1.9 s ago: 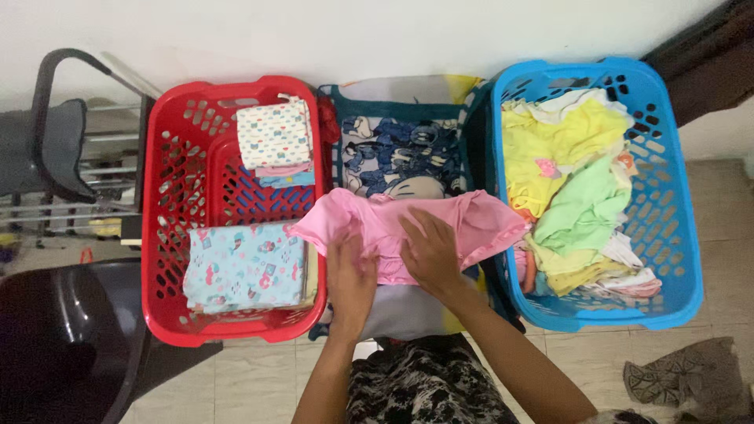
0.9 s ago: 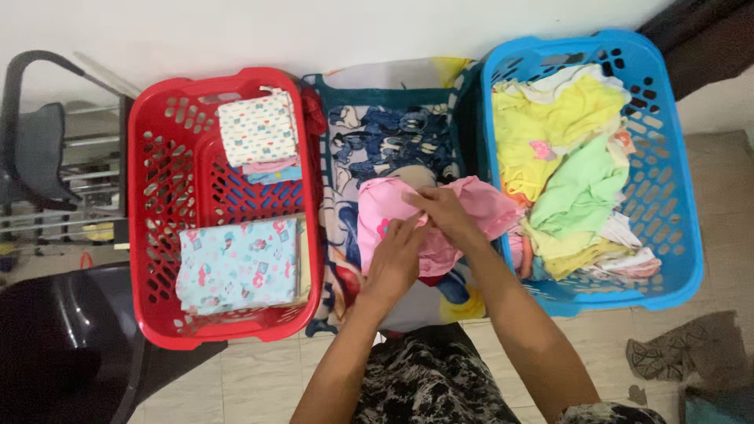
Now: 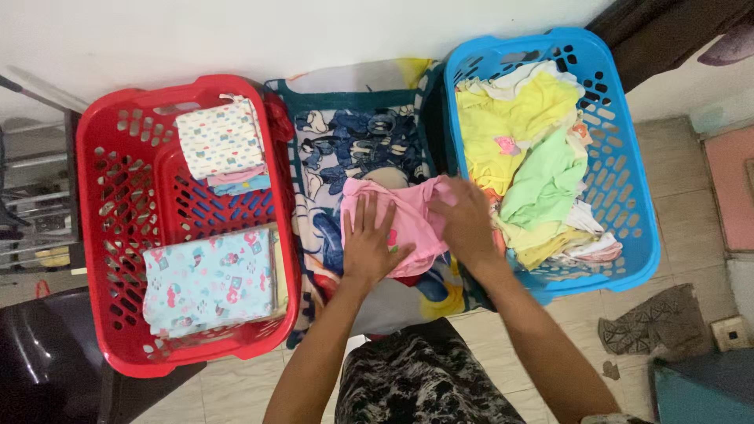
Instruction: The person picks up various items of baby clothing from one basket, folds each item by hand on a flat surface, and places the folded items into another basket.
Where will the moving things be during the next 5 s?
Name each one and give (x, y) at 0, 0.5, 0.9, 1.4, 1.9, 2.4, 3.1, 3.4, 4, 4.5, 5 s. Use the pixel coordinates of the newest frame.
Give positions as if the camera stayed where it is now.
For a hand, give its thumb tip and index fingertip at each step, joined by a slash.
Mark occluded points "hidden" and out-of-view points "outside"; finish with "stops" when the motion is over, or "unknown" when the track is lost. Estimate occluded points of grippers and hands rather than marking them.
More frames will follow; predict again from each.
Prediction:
pink baby garment with flower: (404, 224) (403, 222) (385, 229) (390, 231) (386, 235) (396, 238) (405, 224) (384, 221) (362, 232) (252, 183) (221, 141)
left hand: (412, 246)/(391, 202) (411, 258)/(402, 230) (421, 235)/(397, 216) (389, 250)/(371, 249) (369, 261)/(347, 256) (381, 253)/(354, 253) (361, 220)/(373, 228) (356, 214)/(367, 210) (334, 216)/(355, 220) (220, 155)/(228, 169) (206, 120)/(210, 135)
right hand: (445, 216)/(431, 204) (488, 216)/(473, 210) (398, 226)/(402, 214) (395, 219)/(393, 207) (411, 209)/(394, 199) (389, 220)/(377, 182) (402, 188)/(414, 195) (405, 190)/(409, 202) (376, 194)/(373, 200) (286, 158)/(300, 156) (211, 155)/(214, 114)

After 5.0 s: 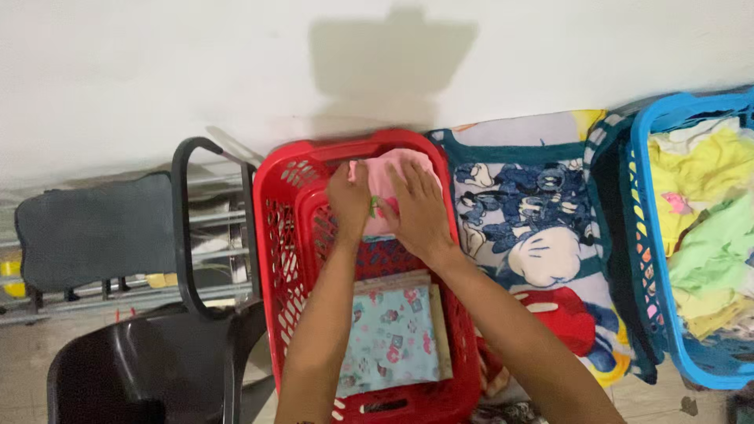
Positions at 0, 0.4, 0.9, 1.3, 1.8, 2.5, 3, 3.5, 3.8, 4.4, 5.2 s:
yellow baby dress: (700, 171) (700, 171) (700, 171) (700, 171) (700, 171) (700, 171) (689, 154) (679, 157) (689, 159) outside outside
left hand: (362, 164)/(359, 177) (358, 170)/(357, 170) (475, 258)/(465, 237) (740, 386)/(751, 369) (742, 299)/(745, 280) (659, 237)/(661, 202) (604, 212)/(584, 186) (604, 195)/(581, 172) (623, 189)/(597, 174) outside outside
right hand: (383, 203)/(394, 164) (380, 199)/(398, 159) (508, 275)/(541, 240) (720, 363)/outside outside outside outside outside outside outside outside

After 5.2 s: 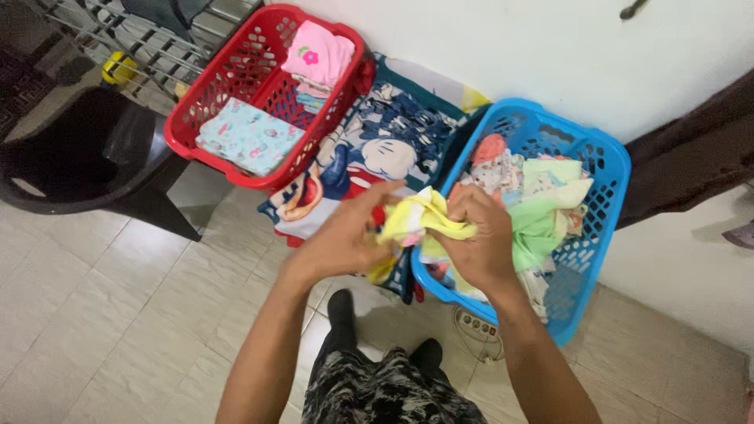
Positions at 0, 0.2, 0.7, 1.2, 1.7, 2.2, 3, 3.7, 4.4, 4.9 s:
yellow baby dress: (418, 220) (376, 211) (229, 140) (276, 95) (327, 118) (396, 21) (372, 138) (373, 154) (383, 120) (379, 125)
left hand: (395, 245)/(401, 187) (383, 232)/(382, 201) (274, 125)/(275, 105) (270, 117)/(267, 101) (312, 133)/(326, 109) (351, 27)/(356, 10) (327, 189)/(332, 181) (373, 127)/(371, 99) (374, 167)/(374, 142) (339, 185)/(331, 164)
right hand: (425, 225)/(451, 227) (389, 197)/(407, 200) (284, 155)/(291, 114) (352, 102)/(362, 99) (407, 140)/(421, 136) (463, 74)/(470, 54) (380, 233)/(378, 221) (406, 149)/(429, 138) (384, 157)/(411, 140) (369, 177)/(382, 162)

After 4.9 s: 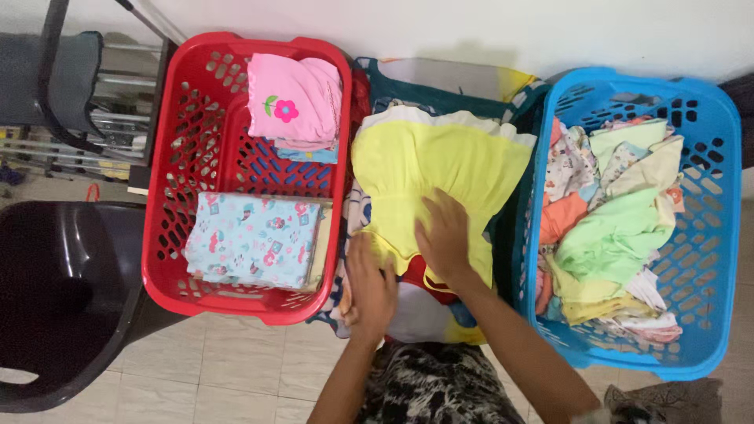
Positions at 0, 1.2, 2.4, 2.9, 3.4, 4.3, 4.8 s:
yellow baby dress: (434, 188) (451, 198) (450, 192) (437, 188) (432, 193) (428, 195) (425, 192)
left hand: (393, 258)/(368, 234) (400, 285)/(410, 257) (409, 239)/(399, 223) (441, 232)/(426, 209) (429, 249)/(438, 234) (416, 254)/(421, 237) (386, 202)/(379, 191)
right hand: (417, 224)/(426, 199) (440, 154)/(442, 134) (453, 246)/(481, 219) (440, 241)/(443, 228) (475, 147)/(490, 141) (436, 265)/(454, 244) (438, 267)/(446, 258)

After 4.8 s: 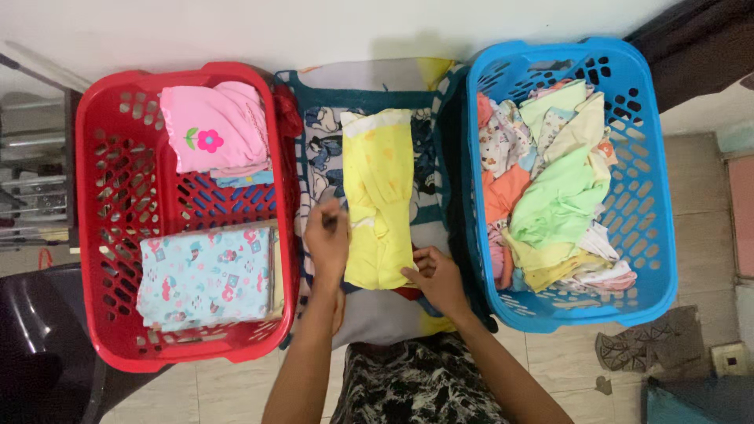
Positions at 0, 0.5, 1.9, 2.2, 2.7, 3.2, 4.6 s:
yellow baby dress: (378, 198) (378, 201) (378, 233) (320, 245) (269, 241) (197, 128) (208, 103)
left hand: (342, 214)/(334, 204) (362, 143)/(338, 125) (355, 233)/(335, 216) (347, 224)/(349, 209) (253, 202)/(277, 193) (157, 135)/(147, 114) (366, 265)/(376, 237)
right hand: (403, 268)/(411, 258) (396, 138)/(412, 124) (385, 234)/(399, 215) (314, 286)/(322, 256) (289, 221)/(284, 214) (222, 103)/(231, 102) (369, 257)/(389, 240)

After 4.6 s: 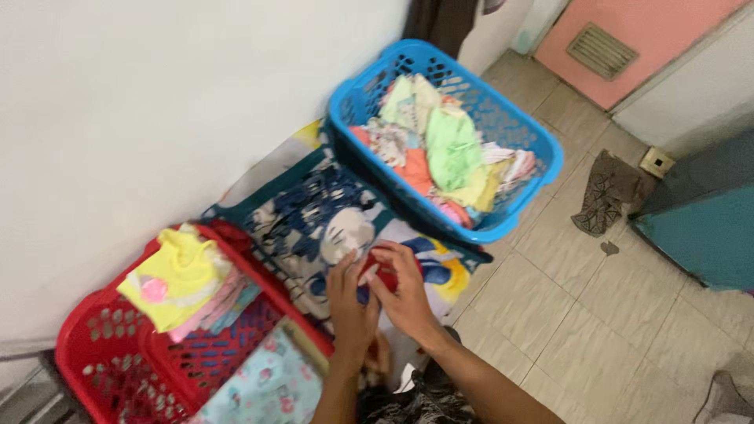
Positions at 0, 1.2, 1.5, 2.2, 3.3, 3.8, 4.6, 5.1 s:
light green baby onesie: (452, 147) (445, 137) (450, 125) (516, 112) (525, 97) (485, 191) (320, 212) (331, 224)
left hand: (373, 284)/(363, 258) (457, 180)/(446, 166) (440, 152)/(434, 153) (502, 103)/(486, 82) (470, 163)/(465, 159) (427, 240)/(427, 223) (341, 261)/(336, 247) (382, 278)/(364, 270)
right hand: (369, 275)/(372, 253) (583, 159)/(589, 149) (536, 143)/(537, 134) (486, 114)/(493, 104) (533, 61)/(534, 60) (504, 123)/(481, 126) (372, 203)/(361, 201) (397, 214)/(384, 216)

